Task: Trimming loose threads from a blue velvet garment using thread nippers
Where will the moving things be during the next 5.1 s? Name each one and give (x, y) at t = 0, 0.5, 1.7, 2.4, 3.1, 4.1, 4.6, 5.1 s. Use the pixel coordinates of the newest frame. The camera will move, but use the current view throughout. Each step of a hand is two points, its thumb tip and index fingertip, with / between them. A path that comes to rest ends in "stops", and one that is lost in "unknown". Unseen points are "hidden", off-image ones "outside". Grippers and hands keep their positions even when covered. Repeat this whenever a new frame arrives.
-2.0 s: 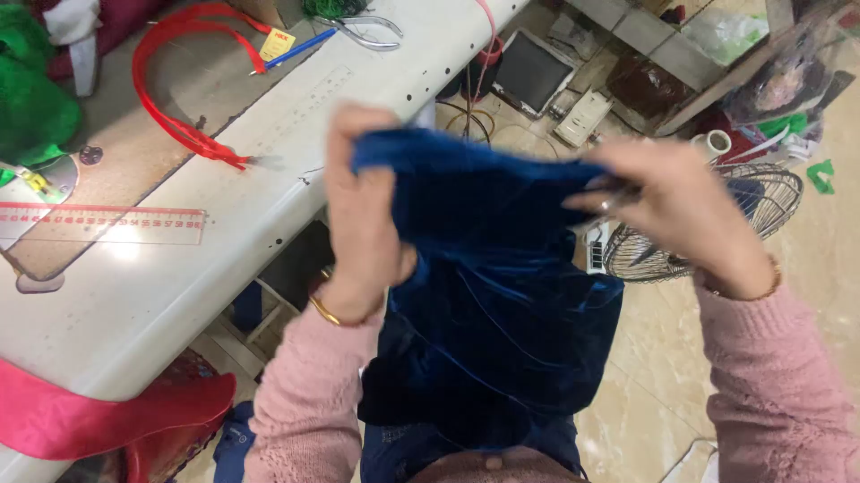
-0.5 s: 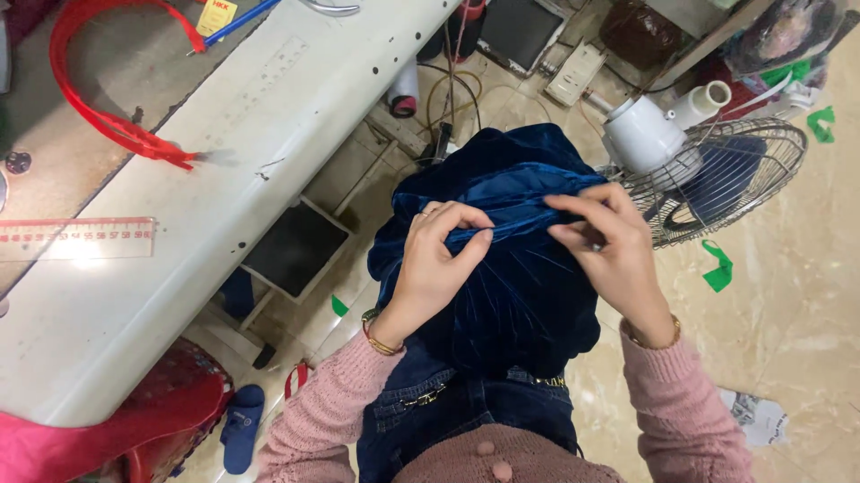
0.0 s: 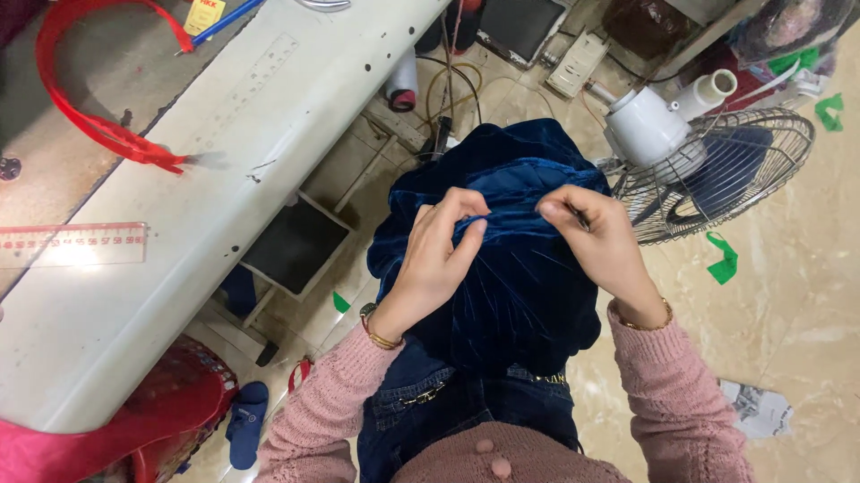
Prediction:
blue velvet garment: (497, 248) (487, 252) (490, 255) (486, 253) (485, 255) (475, 252) (479, 260) (481, 257)
metal thread nippers: (578, 217) (546, 234) (561, 270) (533, 260) (549, 228) (607, 257) (609, 298) (645, 315)
left hand: (482, 226)/(484, 213) (485, 220)/(495, 211) (488, 228)/(494, 238) (483, 223)/(482, 242) (492, 222)/(486, 243) (487, 279)/(496, 284) (537, 307)/(536, 296) (546, 294)/(530, 289)
right hand: (540, 204)/(534, 211) (513, 228)/(511, 213) (549, 251)/(524, 206) (519, 258)/(500, 214) (501, 238)/(506, 215) (563, 249)/(570, 253) (557, 306)/(566, 314) (602, 287)/(617, 294)

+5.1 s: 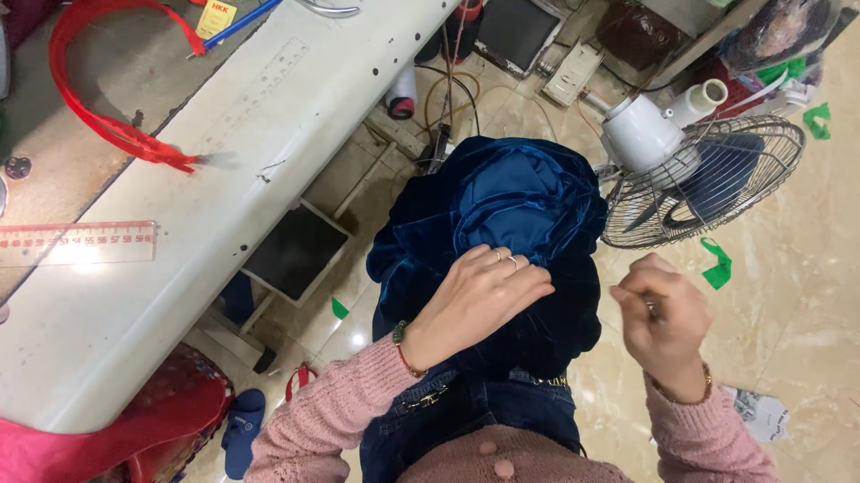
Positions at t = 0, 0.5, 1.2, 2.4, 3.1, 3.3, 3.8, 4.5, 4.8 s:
blue velvet garment: (490, 252) (489, 256) (486, 261) (493, 261) (496, 261) (492, 260) (491, 259) (516, 265) (506, 264)
metal thread nippers: (652, 307) (615, 328) (631, 316) (746, 341) (660, 359) (616, 328) (680, 320) (706, 234) (655, 215)
left hand: (554, 288)/(539, 283) (566, 297)/(555, 293) (578, 349)/(573, 331) (576, 365)/(566, 344) (586, 360)/(571, 326) (575, 335)/(550, 314) (555, 319)/(559, 322) (448, 196)/(452, 222) (474, 204)/(489, 218)
right hand: (608, 281)/(624, 287) (550, 298)/(599, 337) (657, 336)/(656, 314) (727, 400)/(730, 352) (606, 363)/(617, 376) (569, 301)/(576, 300) (642, 343)/(673, 339) (647, 230)/(665, 227) (607, 206)/(613, 198)

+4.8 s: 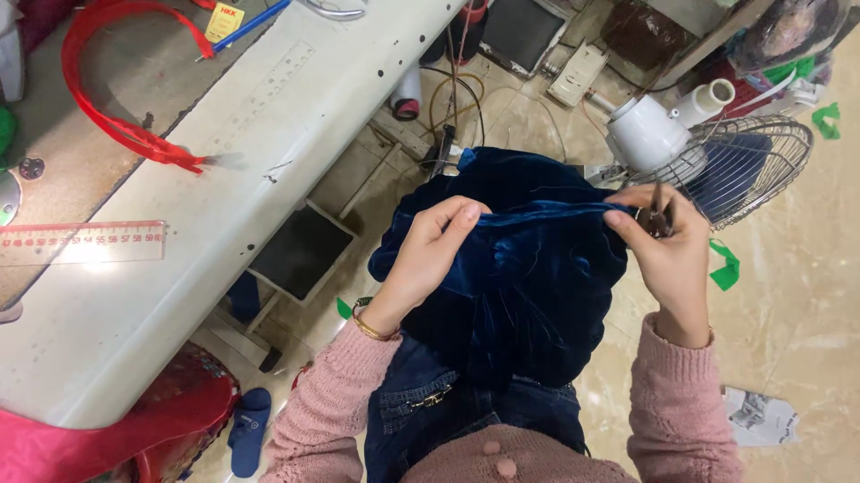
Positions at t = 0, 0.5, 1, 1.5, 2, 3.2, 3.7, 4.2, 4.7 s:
metal thread nippers: (657, 217) (581, 235) (568, 233) (618, 206) (670, 194) (550, 250) (551, 252) (555, 253) (569, 250)
left hand: (476, 206)/(491, 220) (501, 233)/(507, 220) (498, 228)/(511, 218) (511, 243)/(514, 229) (510, 239)/(512, 226) (516, 237)/(522, 223) (520, 233)/(525, 224) (524, 237)/(525, 228) (524, 242)/(526, 236)
right hand: (609, 208)/(615, 200) (533, 235)/(534, 215) (521, 231)/(526, 222) (584, 195)/(589, 200) (664, 192)/(655, 183) (543, 262)/(527, 220) (542, 261)/(525, 219) (546, 258)/(526, 221) (568, 261)/(542, 218)

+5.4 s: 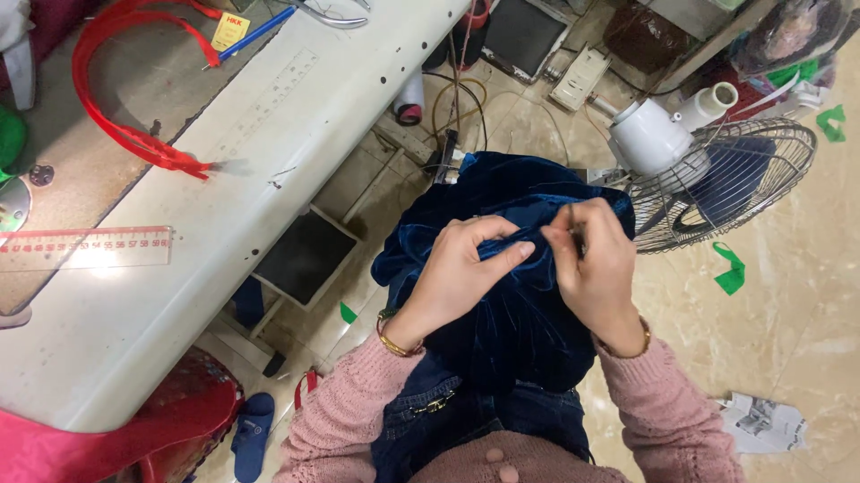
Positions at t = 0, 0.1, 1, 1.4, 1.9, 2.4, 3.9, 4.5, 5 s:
metal thread nippers: (578, 241) (598, 222) (730, 321) (679, 303) (612, 279) (541, 253) (660, 220) (585, 261) (642, 283)
left hand: (531, 249)/(529, 242) (535, 246)/(533, 243) (531, 228)/(533, 221) (510, 243)/(497, 237) (484, 218)/(488, 220) (485, 227)/(490, 243) (484, 221)/(480, 233) (525, 240)/(529, 236) (494, 204)/(500, 201)
right hand: (545, 222)/(555, 227) (574, 206)/(584, 213) (704, 331)/(700, 302) (574, 228)/(564, 203) (710, 205)/(684, 216) (547, 257)/(524, 216) (618, 197)/(634, 199) (555, 269)/(567, 236) (589, 281)/(600, 283)

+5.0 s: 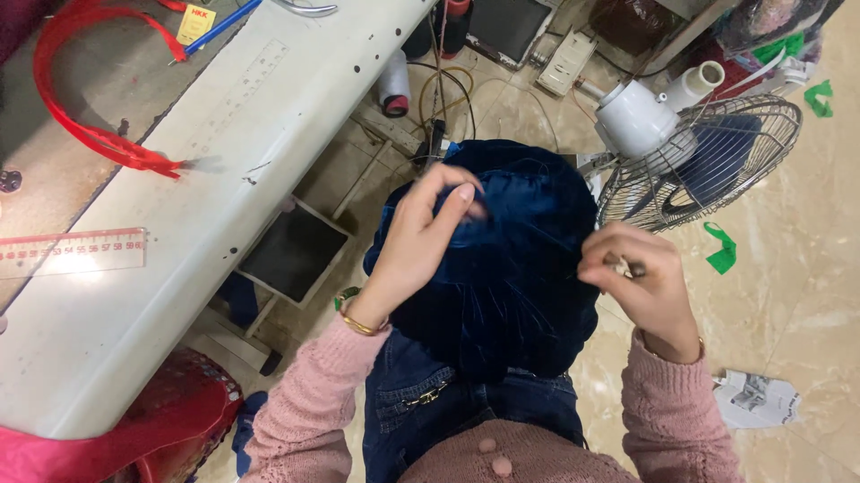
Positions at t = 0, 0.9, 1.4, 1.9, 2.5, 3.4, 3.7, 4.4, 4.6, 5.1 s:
blue velvet garment: (486, 258) (492, 262) (491, 258) (489, 262) (488, 261) (487, 264) (488, 261) (499, 250) (498, 242) (480, 231)
metal thread nippers: (623, 266) (634, 212) (615, 221) (564, 230) (563, 227) (578, 244) (571, 243) (607, 203) (603, 204) (575, 205)
left hand: (472, 191)/(478, 188) (539, 220)/(546, 209) (532, 204)/(533, 192) (531, 207)/(532, 190) (530, 208)/(532, 191) (531, 215)/(536, 203) (535, 218)/(540, 205) (538, 196)/(544, 187) (525, 189)/(520, 191) (526, 171)/(527, 178)
right hand: (571, 266)/(583, 267) (584, 213)/(590, 211) (609, 224)/(593, 196) (551, 235)/(540, 192) (552, 232)/(541, 194) (574, 228)/(546, 204) (567, 229)/(549, 202) (560, 202)/(569, 189) (555, 183)/(570, 183) (543, 177)/(550, 183)

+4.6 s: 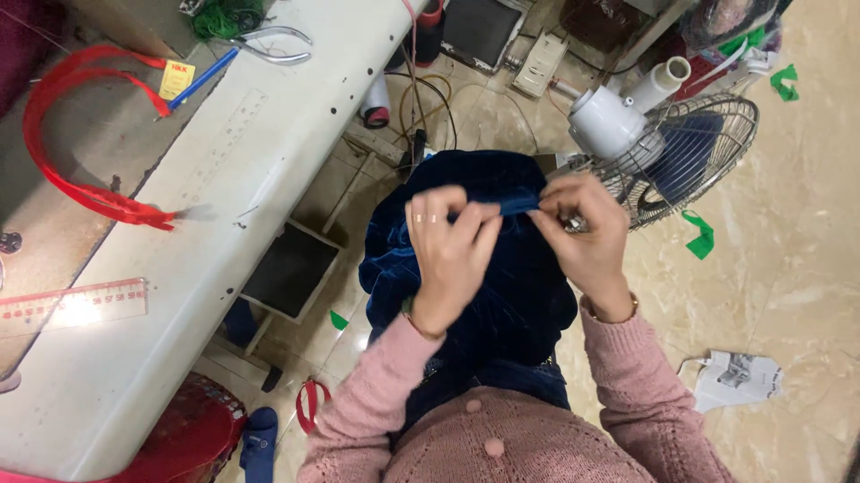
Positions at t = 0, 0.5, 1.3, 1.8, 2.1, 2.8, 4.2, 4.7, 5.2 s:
blue velvet garment: (478, 260) (462, 248) (467, 245) (466, 244) (466, 243) (466, 243) (469, 241) (472, 239) (462, 241)
metal thread nippers: (571, 220) (547, 220) (529, 210) (528, 209) (529, 209) (528, 209) (545, 220) (563, 192) (559, 202)
left hand: (499, 211)/(495, 215) (500, 192)/(503, 197) (501, 192)/(504, 194) (497, 191)/(503, 193) (501, 193)/(501, 196) (504, 191)/(503, 200) (506, 196)/(504, 200) (511, 196)/(507, 200) (533, 211)/(524, 182)
right hand: (527, 202)/(540, 202) (517, 195)/(523, 201) (522, 209)/(508, 170) (524, 209)/(508, 168) (525, 209)/(510, 167) (525, 209)/(515, 177) (540, 203)/(517, 180) (519, 198)/(527, 177) (523, 202)/(530, 199)

